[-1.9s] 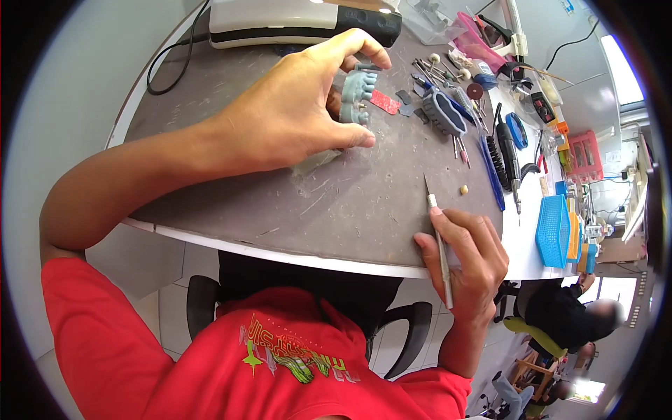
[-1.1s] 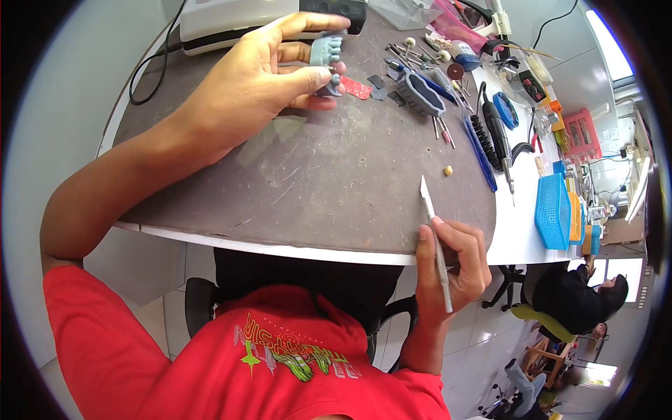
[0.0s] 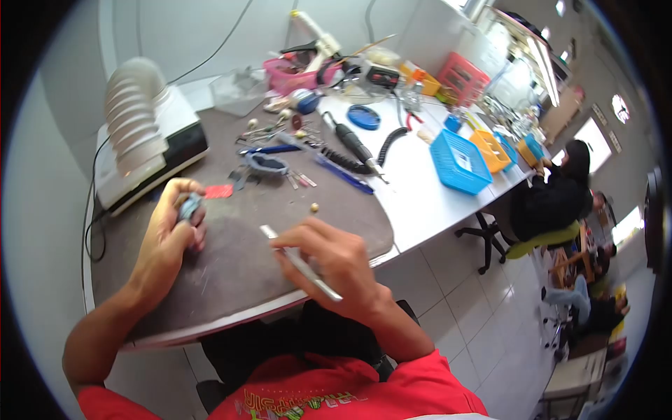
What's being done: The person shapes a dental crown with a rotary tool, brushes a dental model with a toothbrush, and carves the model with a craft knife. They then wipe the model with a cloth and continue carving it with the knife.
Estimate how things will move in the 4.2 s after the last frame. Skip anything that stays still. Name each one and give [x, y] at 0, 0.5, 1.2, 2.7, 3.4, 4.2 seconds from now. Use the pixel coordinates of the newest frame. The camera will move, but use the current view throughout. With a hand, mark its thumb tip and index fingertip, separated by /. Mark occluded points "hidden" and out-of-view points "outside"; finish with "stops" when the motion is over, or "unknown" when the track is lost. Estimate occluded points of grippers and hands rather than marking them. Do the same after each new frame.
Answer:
blue-gray dental model with teeth: [190, 208] [208, 248] [214, 235] [218, 224] [203, 224] [216, 236]
silver craft knife: [302, 266] [291, 252] [294, 230] [291, 213] [309, 196] [291, 207]
left hand: [204, 228]/[204, 184] [235, 251]/[235, 241] [238, 240]/[234, 238] [234, 234]/[237, 229] [238, 230]/[229, 215] [246, 244]/[241, 239]
right hand: [289, 251]/[288, 239] [265, 259]/[256, 243] [278, 236]/[276, 227] [273, 216]/[268, 213] [292, 191]/[286, 202] [274, 209]/[278, 220]

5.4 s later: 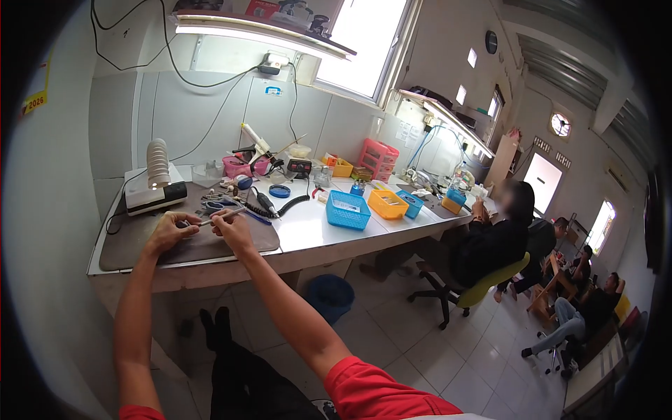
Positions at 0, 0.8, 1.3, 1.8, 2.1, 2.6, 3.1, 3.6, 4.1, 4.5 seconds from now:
blue-gray dental model with teeth: [182, 224] [179, 217] [176, 218] [173, 219] [172, 220] [169, 217] [169, 217] [171, 217] [178, 215] [184, 199]
silver craft knife: [222, 217] [236, 212] [228, 230] [221, 247] [221, 247] [229, 254] [233, 256] [237, 259] [236, 239] [208, 182]
right hand: [213, 215]/[211, 217] [226, 208]/[218, 209] unknown

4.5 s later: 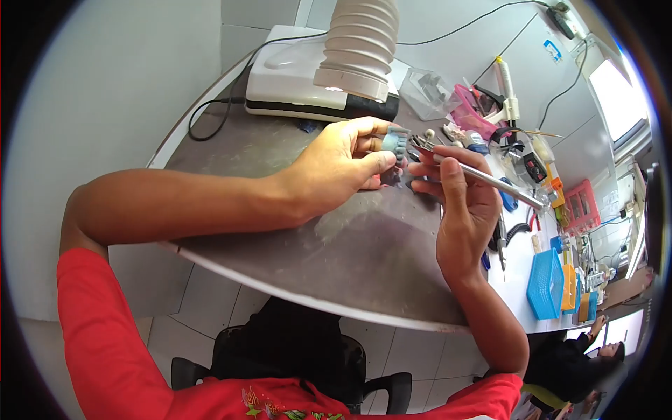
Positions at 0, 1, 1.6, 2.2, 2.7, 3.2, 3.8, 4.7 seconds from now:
blue-gray dental model with teeth: [395, 150] [389, 161] [391, 169] [391, 169] [390, 170] [391, 165] [389, 170] [391, 172]
silver craft knife: [479, 174] [459, 191] [456, 186] [457, 193] [458, 192] [454, 185] [467, 199] [462, 192]
left hand: [395, 158]/[399, 138] [391, 160]/[394, 148] [392, 162]/[399, 146] [391, 165]/[398, 150] [389, 161]/[395, 150] [391, 161]/[400, 147] [388, 155]/[399, 152] [388, 154]/[398, 162]
right hand: [447, 163]/[438, 150] [413, 192]/[422, 177] [418, 190]/[419, 180] [412, 198]/[415, 183] [412, 192]/[413, 181] [417, 186]/[412, 178] [421, 193]/[423, 179] [423, 191]/[423, 178]

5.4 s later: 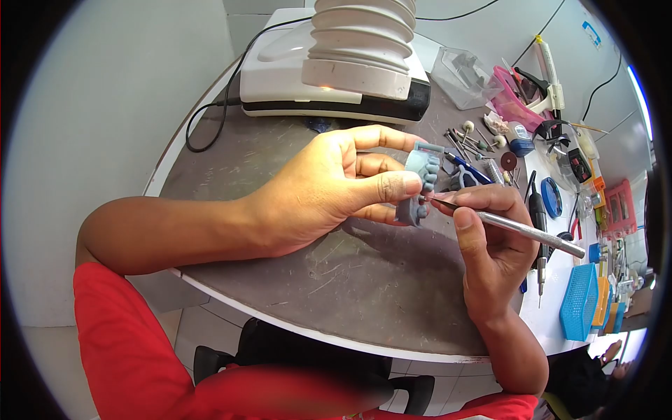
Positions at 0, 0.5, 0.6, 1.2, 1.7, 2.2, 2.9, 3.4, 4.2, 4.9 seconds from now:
blue-gray dental model with teeth: [420, 181] [420, 184] [417, 181] [422, 181] [413, 188] [404, 170] [410, 180] [416, 184] [421, 182] [417, 187]
silver craft knife: [507, 225] [506, 225] [508, 226] [520, 236] [506, 239] [513, 227] [503, 229] [496, 233] [491, 242] [492, 248]
left hand: [418, 179]/[419, 148] [420, 187]/[415, 156] [418, 187]/[413, 153] [422, 192]/[422, 154] [416, 228]/[410, 173] [413, 200]/[411, 148] [409, 192]/[413, 152] [413, 198]/[426, 153] [411, 203]/[428, 148] [413, 196]/[428, 153]
right hand: [456, 216]/[461, 197] [452, 220]/[456, 202] [454, 214]/[459, 199] [463, 215]/[471, 195] [453, 212]/[460, 197] [464, 200]/[472, 186] [454, 214]/[459, 201] [438, 224]/[443, 209] [440, 220]/[447, 204] [440, 228]/[450, 212]

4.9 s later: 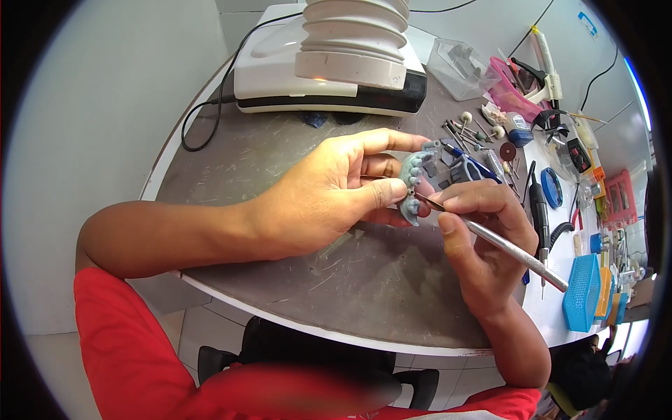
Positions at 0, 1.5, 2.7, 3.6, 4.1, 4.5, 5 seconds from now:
blue-gray dental model with teeth: [416, 178] [420, 165] [389, 150] [390, 153] stops
silver craft knife: [494, 239] [495, 226] [465, 217] [464, 222] stops
small ivory dental crown: hidden hidden [490, 263] [501, 211] [500, 211] [501, 215] hidden
left hand: [412, 188]/[426, 144] [415, 182]/[417, 137] [416, 182]/[404, 133] stops
right hand: [440, 220]/[450, 203] [440, 212]/[450, 195] [511, 226]/[513, 210] [509, 210]/[497, 201] [509, 212]/[491, 198] [509, 214]/[491, 203] [474, 235]/[467, 223]

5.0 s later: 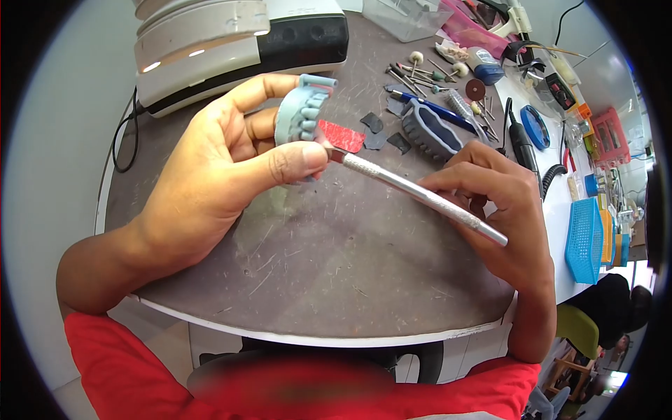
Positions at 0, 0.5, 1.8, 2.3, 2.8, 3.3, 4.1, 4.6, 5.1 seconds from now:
blue-gray dental model with teeth: [299, 121] [312, 129] [336, 129] [340, 135] [339, 136] [336, 136] [339, 136] [339, 137] [335, 130]
silver craft knife: [419, 193] [428, 220] [437, 204] [446, 185] [452, 201] [448, 206] [442, 209] [443, 208] [454, 174]
left hand: [325, 150]/[321, 89] [334, 163]/[336, 95] [314, 152]/[333, 107] [314, 144]/[338, 105] [312, 140]/[344, 111] [309, 142]/[344, 117] [315, 149]/[340, 113] [318, 150]/[342, 111] [317, 153]/[323, 93]
right hand: [443, 197]/[430, 183] [402, 262]/[406, 186] [371, 186]/[375, 138] [369, 194]/[366, 149] [381, 192]/[397, 151] [376, 197]/[391, 162] [368, 197]/[383, 162] [366, 194]/[379, 161] [378, 177]/[381, 147]

